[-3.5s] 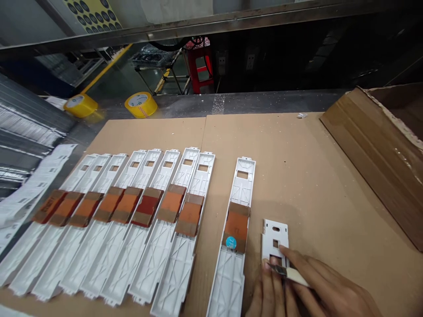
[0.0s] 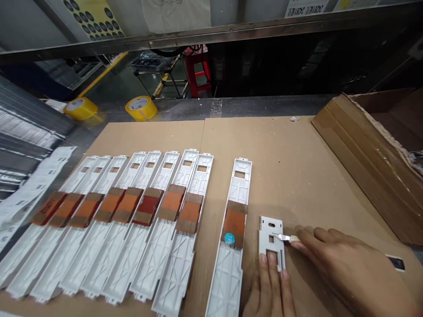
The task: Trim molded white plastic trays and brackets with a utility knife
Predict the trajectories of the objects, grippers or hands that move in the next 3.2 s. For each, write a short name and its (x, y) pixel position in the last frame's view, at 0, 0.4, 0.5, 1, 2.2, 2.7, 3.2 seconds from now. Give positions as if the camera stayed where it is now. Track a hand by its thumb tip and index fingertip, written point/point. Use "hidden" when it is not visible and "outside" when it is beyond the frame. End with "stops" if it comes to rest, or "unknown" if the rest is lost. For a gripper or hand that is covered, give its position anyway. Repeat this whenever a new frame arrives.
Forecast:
utility knife with cream handle: (293, 239) (300, 235) (301, 234) (292, 273) hidden (341, 287) (322, 272)
white plastic bracket with cutouts: (272, 248) (272, 248) (272, 248) (271, 249) outside (284, 268) (286, 271)
left hand: (278, 300)/(284, 272) (278, 295)/(283, 271) (278, 295)/(283, 271) (281, 298)/(282, 269) outside (276, 310)/(277, 286) (278, 304)/(280, 286)

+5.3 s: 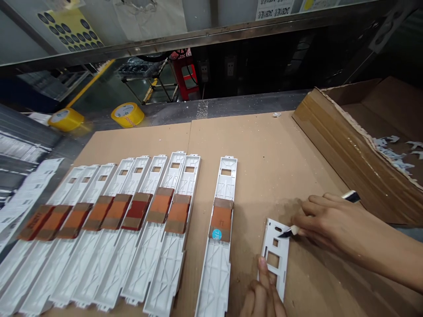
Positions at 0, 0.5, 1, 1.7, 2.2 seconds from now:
utility knife with cream handle: (297, 230) (296, 264) (302, 272) (292, 232) (305, 243)
right hand: (297, 222)/(306, 231) (304, 260)/(282, 235) (303, 263)/(288, 252) (281, 232)/(285, 234) (307, 250)/(302, 242)

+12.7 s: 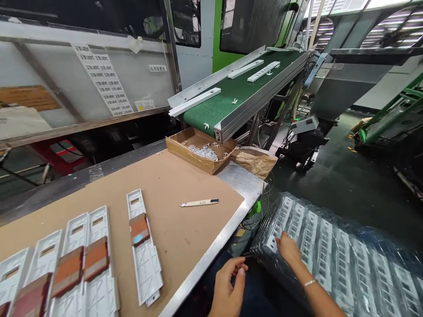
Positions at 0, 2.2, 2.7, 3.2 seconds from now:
long white plastic tray: (195, 101) (189, 99) (133, 101) (61, 281)

